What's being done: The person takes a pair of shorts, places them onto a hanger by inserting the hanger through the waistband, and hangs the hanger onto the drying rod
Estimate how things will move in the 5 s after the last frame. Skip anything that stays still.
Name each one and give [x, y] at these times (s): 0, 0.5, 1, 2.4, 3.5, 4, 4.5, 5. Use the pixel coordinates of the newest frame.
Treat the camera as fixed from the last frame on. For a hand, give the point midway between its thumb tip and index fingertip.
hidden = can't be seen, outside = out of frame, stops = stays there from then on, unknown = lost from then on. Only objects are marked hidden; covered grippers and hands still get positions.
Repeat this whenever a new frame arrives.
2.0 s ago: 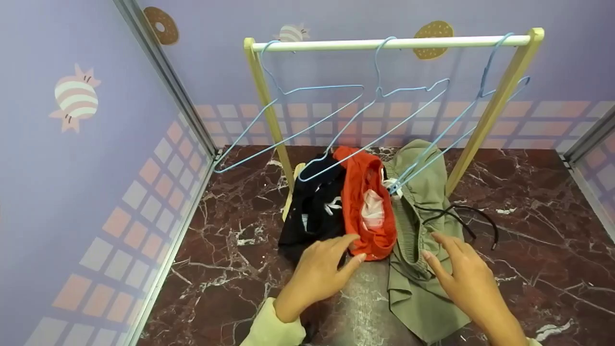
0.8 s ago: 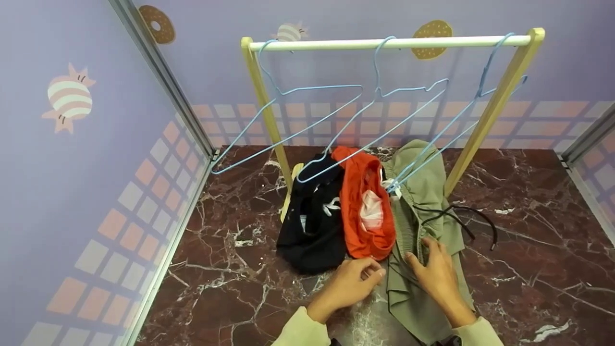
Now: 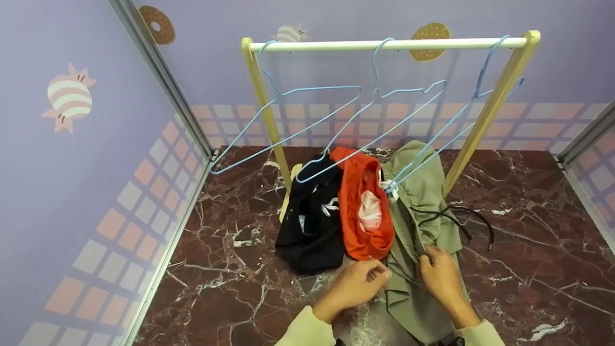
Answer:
olive green shorts: [423, 235] [424, 238] [423, 241] [429, 244] [428, 250] stops
left hand: [387, 271] [398, 272] [406, 256] [408, 232] [401, 222] [396, 214] [403, 227] [404, 246]
right hand: [420, 245] [425, 247] [424, 252] [411, 269] [404, 282] [413, 281] [431, 270] [432, 269]

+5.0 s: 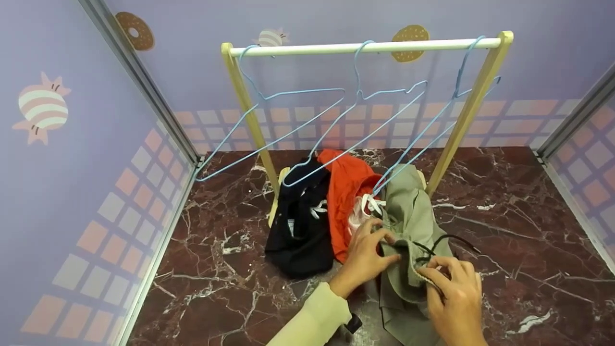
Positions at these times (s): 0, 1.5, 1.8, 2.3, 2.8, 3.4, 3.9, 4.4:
left hand: [393, 246] [369, 232] [363, 227] [351, 224] [332, 217] [315, 222] [316, 227] [320, 225]
right hand: [420, 268] [474, 255] [482, 250] [488, 243] [491, 243] [497, 241] [495, 240] [481, 239]

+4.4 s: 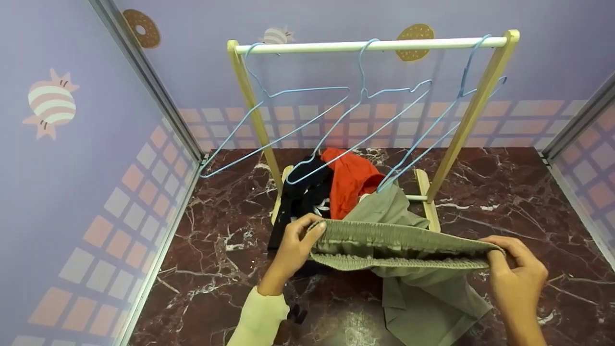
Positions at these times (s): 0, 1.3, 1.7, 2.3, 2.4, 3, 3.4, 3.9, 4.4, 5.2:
olive green shorts: [409, 258] [395, 266] [394, 266] [394, 265] [394, 265] [391, 266] stops
right hand: [484, 238] [440, 254] [433, 250] [432, 228] [432, 224] [423, 205] [416, 199] [411, 189] [406, 175] [393, 160]

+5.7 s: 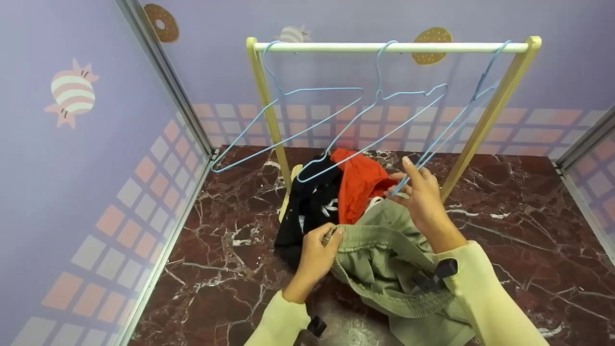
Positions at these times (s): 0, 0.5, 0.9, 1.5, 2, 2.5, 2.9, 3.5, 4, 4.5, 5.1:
blue wire hanger: [456, 126] [454, 123] [461, 125] [459, 122] [456, 126] [456, 131] [447, 141] [438, 150] [448, 156] [450, 169] [450, 175]
right hand: [402, 160] [411, 162] [419, 166] [423, 167] [426, 174] [428, 183] [426, 196] [426, 206] [429, 211] [428, 216] [429, 218]

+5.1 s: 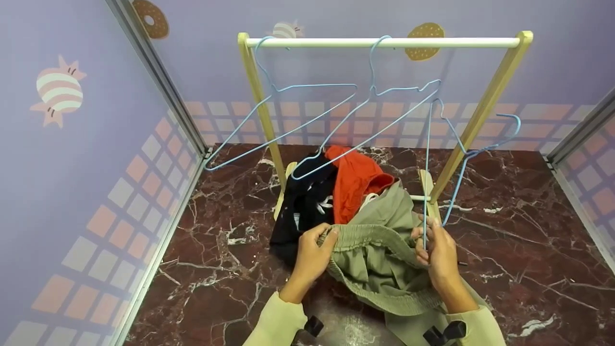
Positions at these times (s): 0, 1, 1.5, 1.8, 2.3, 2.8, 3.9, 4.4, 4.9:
blue wire hanger: [444, 171] [430, 182] [426, 184] [422, 187] [420, 191] [421, 197] [412, 211] [407, 220] [408, 228]
left hand: [335, 229] [334, 229] [332, 228] [329, 227] [324, 226] [322, 224] [322, 224] [320, 224] [315, 226]
right hand: [423, 213] [417, 222] [419, 227] [419, 231] [425, 237] [433, 246] [434, 261] [435, 267] [445, 276]

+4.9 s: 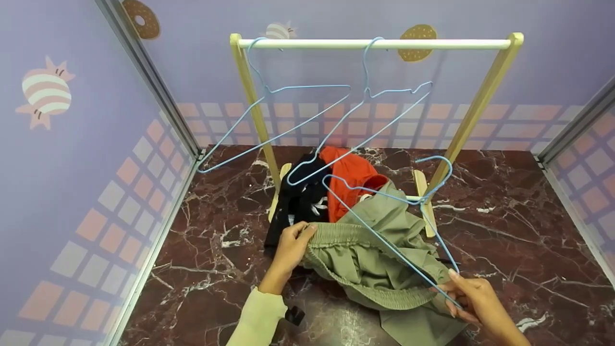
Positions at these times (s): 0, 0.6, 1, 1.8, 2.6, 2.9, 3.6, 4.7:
blue wire hanger: [403, 229] [402, 240] [400, 244] [402, 250] [400, 258] [396, 259] [393, 260] [387, 260]
right hand: [439, 276] [445, 285] [448, 289] [455, 294] [462, 293] [460, 293] [467, 298] [460, 295]

